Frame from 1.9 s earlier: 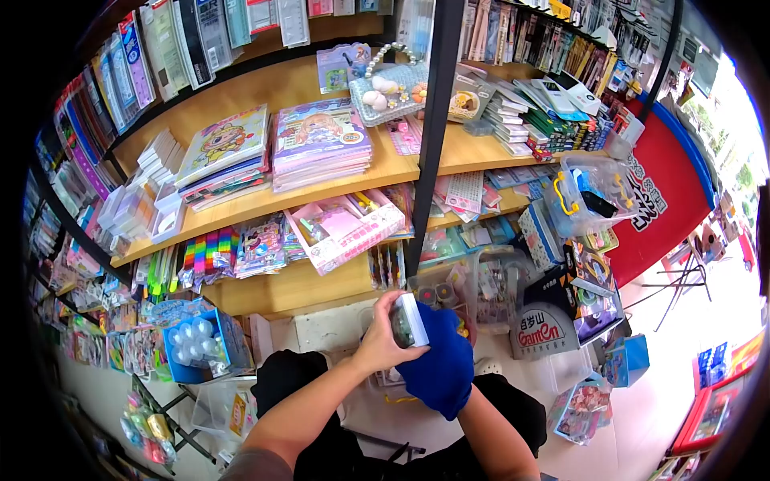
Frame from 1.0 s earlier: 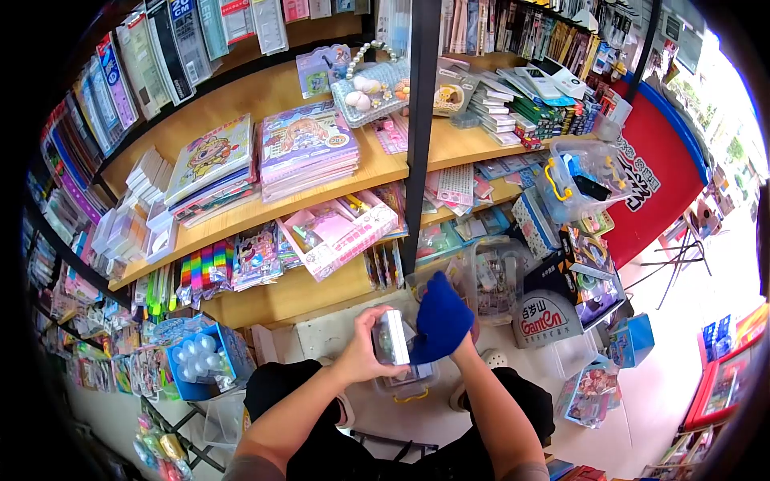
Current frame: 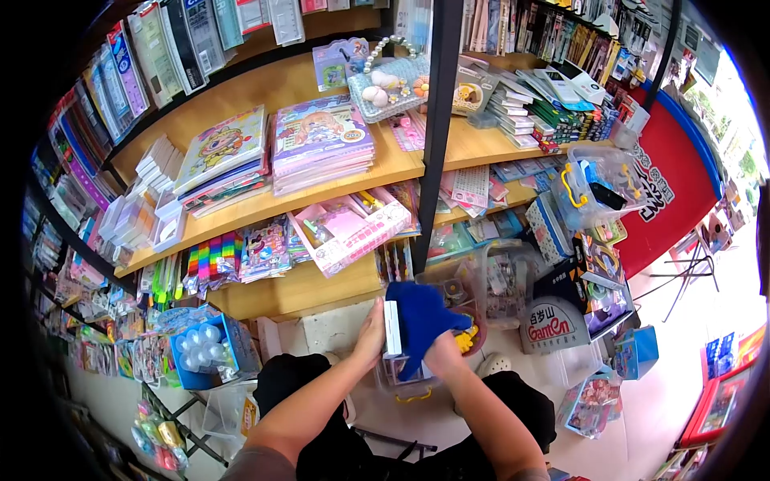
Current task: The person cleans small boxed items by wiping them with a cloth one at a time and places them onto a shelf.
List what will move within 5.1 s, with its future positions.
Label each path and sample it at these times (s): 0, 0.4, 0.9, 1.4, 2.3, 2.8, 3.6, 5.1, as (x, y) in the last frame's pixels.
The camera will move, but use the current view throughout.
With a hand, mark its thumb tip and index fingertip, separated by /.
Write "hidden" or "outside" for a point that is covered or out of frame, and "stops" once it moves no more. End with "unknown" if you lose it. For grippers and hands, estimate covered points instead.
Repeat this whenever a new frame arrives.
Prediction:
small white-framed clear box with green bracelet: (392, 328) (413, 360) (380, 322) (399, 361) (388, 328) (381, 333) (386, 336) (365, 316)
blue cleaning cloth: (420, 320) (431, 314) (427, 331) (418, 326) (425, 324) (414, 333) (431, 338) (424, 329)
left hand: (376, 296)/(398, 307) (412, 326)/(421, 338) (362, 293)/(396, 309) (393, 321)/(417, 330) (371, 292)/(408, 300) (382, 297)/(407, 307) (395, 301)/(420, 303) (355, 300)/(378, 278)
right hand: (408, 322)/(412, 305) (431, 305)/(424, 306) (424, 314)/(416, 311) (397, 324)/(406, 316) (413, 329)/(409, 316) (396, 355)/(391, 342) (411, 351)/(404, 343) (426, 338)/(419, 328)

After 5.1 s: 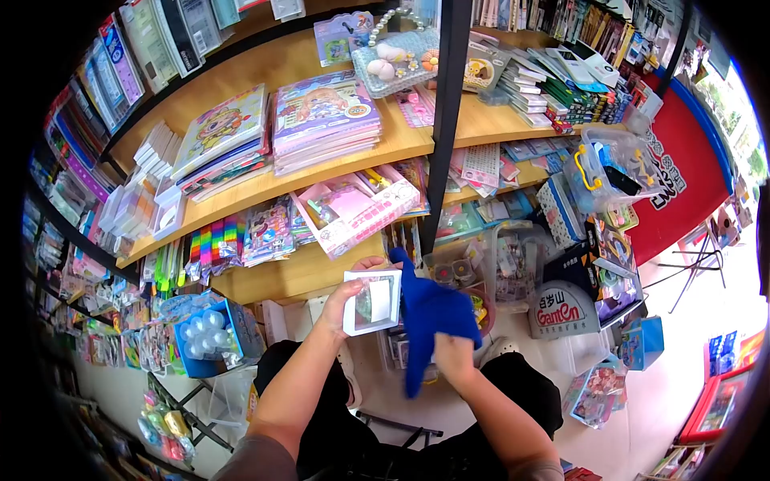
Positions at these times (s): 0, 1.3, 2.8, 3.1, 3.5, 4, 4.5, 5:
small white-framed clear box with green bracelet: (372, 302) (387, 295) (398, 294) (391, 295) (397, 318) (411, 328) (407, 361) (405, 330)
blue cleaning cloth: (433, 315) (375, 367) (422, 338) (427, 326) (447, 318) (458, 315) (435, 317) (468, 309)
left hand: (360, 284)/(386, 261) (382, 280)/(389, 256) (389, 286)/(408, 259) (369, 275)/(407, 258) (381, 290)/(420, 290) (403, 310)/(431, 300) (421, 315)/(432, 315) (367, 292)/(431, 299)
right hand: (435, 324)/(428, 313) (362, 373)/(354, 363) (384, 333)/(394, 314) (404, 313)/(410, 314) (419, 307)/(419, 303) (441, 298)/(446, 295) (415, 307)/(417, 297) (446, 312)/(455, 291)

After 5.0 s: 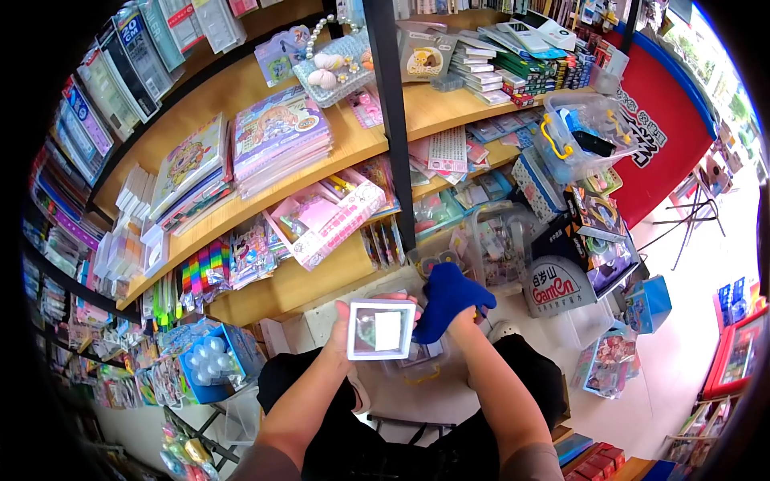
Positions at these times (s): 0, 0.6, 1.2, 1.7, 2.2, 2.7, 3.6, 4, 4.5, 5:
small white-framed clear box with green bracelet: (380, 329) (374, 312) (357, 303) (363, 304) (358, 301) (379, 304) (389, 309) (397, 339) (376, 319) (386, 326)
blue cleaning cloth: (450, 299) (426, 323) (411, 329) (397, 324) (402, 348) (412, 334) (433, 310) (431, 333) (410, 335) (415, 332)
left hand: (335, 297)/(403, 295) (329, 279)/(388, 280) (322, 272)/(361, 269) (344, 273)/(373, 269) (347, 284)/(359, 263) (390, 305)/(377, 266) (412, 338)/(384, 277) (418, 342)/(408, 294) (379, 288)/(389, 292) (388, 295)/(402, 307)
right hand: (428, 305)/(434, 283) (385, 336)/(390, 310) (384, 363)/(377, 325) (374, 325)/(372, 289) (377, 354)/(375, 330) (378, 335)/(386, 316) (397, 316)/(397, 303) (408, 305)/(400, 303) (391, 352)/(388, 324) (393, 328)/(397, 321)

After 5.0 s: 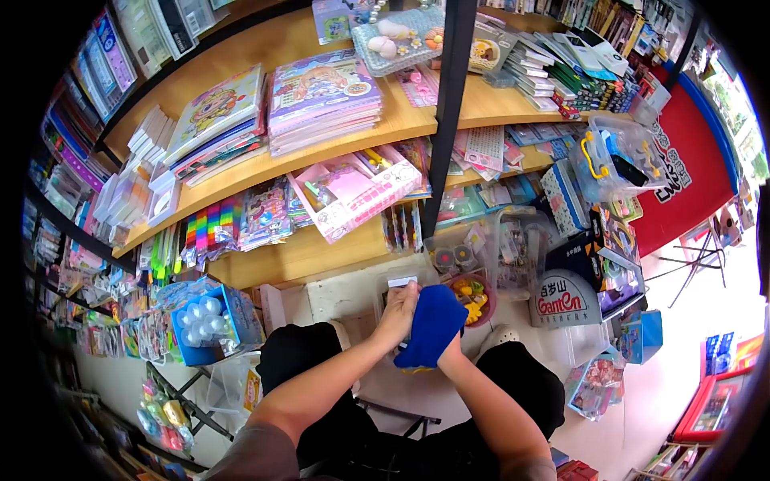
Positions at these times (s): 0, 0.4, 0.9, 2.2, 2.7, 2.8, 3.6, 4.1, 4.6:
small white-framed clear box with green bracelet: (406, 314) (412, 320) (418, 348) (410, 294) (410, 295) (410, 295) (413, 291) (409, 286) (391, 276)
blue cleaning cloth: (433, 325) (471, 310) (442, 307) (449, 318) (444, 313) (442, 317) (441, 320) (432, 326) (447, 322)
left hand: (412, 282)/(422, 296) (403, 277)/(416, 294) (429, 302)/(428, 308) (400, 273)/(419, 272) (407, 279)/(424, 271) (407, 279)/(421, 267) (398, 273)/(420, 261) (391, 270)/(411, 252) (363, 255)/(396, 242)
right hand: (412, 317)/(417, 310) (451, 305)/(464, 292) (431, 294)/(432, 287) (413, 318)/(424, 284) (419, 299)/(428, 290) (417, 302)/(424, 298) (423, 307)/(430, 305) (416, 302)/(415, 297) (428, 303)/(430, 302)

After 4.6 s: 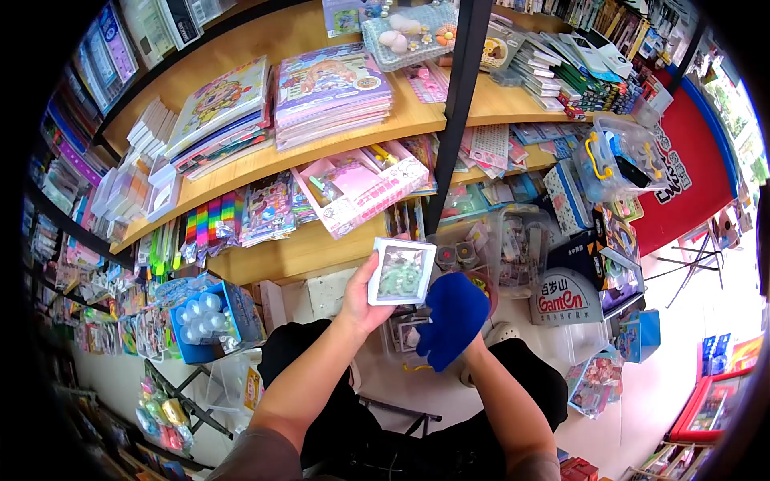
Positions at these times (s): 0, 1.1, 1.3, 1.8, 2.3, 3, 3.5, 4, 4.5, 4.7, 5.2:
small white-framed clear box with green bracelet: (401, 273) (421, 279) (431, 280) (436, 284) (423, 274) (412, 273) (418, 278) (424, 283) (390, 267) (383, 263) (401, 261)
blue cleaning cloth: (454, 319) (423, 334) (427, 330) (425, 342) (424, 343) (443, 311) (428, 333) (427, 347) (459, 348) (436, 346) (443, 316)
left hand: (373, 251)/(405, 238) (408, 278)/(422, 248) (427, 285)/(434, 247) (430, 295)/(432, 256) (399, 266)/(424, 250) (396, 276)/(410, 247) (401, 281)/(418, 252) (401, 278)/(427, 258) (350, 261)/(395, 239) (347, 264)/(385, 235) (383, 267)/(396, 238)
right hand: (435, 300)/(436, 299) (413, 297)/(408, 294) (429, 288)/(418, 282) (425, 304)/(413, 297) (415, 332)/(403, 333) (423, 303)/(426, 300) (405, 323)/(418, 321) (399, 356)/(396, 341) (432, 348)/(420, 331) (403, 332)/(397, 320) (416, 297)/(423, 290)

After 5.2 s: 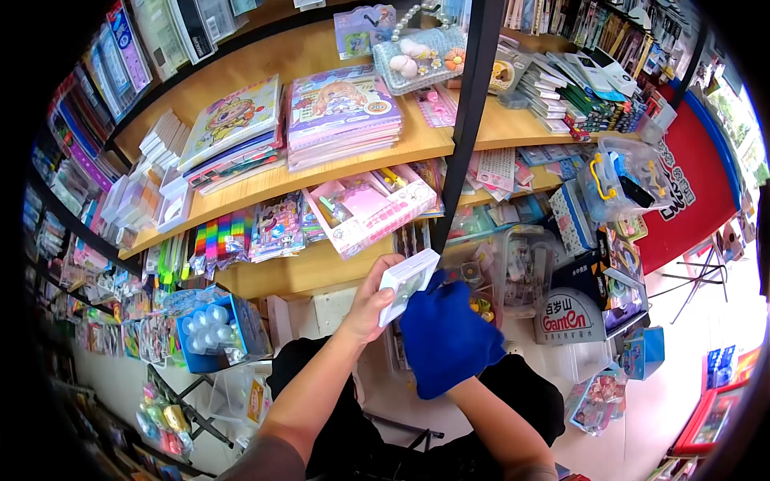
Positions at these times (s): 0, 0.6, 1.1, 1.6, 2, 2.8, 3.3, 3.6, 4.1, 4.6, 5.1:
small white-framed clear box with green bracelet: (408, 285) (416, 290) (399, 289) (412, 291) (414, 294) (417, 287) (377, 283) (402, 293) (414, 333) (419, 334) (413, 340)
blue cleaning cloth: (448, 337) (430, 360) (432, 368) (420, 355) (427, 353) (423, 347) (480, 327) (465, 325) (451, 342) stops
left hand: (391, 291)/(403, 262) (395, 285)/(415, 270) (357, 283)/(421, 258) (379, 278)/(422, 272) (374, 267)/(438, 270) (375, 274)/(437, 271) (325, 256)/(397, 250) (361, 257)/(421, 260) (420, 298)/(445, 315) (420, 300)/(448, 317) (418, 305)/(445, 318)
right hand: (422, 319)/(429, 312) (405, 359)/(402, 354) (406, 363)/(403, 355) (397, 341)/(394, 333) (390, 360)/(389, 348) (387, 338)/(394, 326) (459, 302)/(467, 292) (440, 309)/(447, 293) (422, 333)/(422, 311) (423, 322)/(422, 309) (424, 338)/(423, 322)

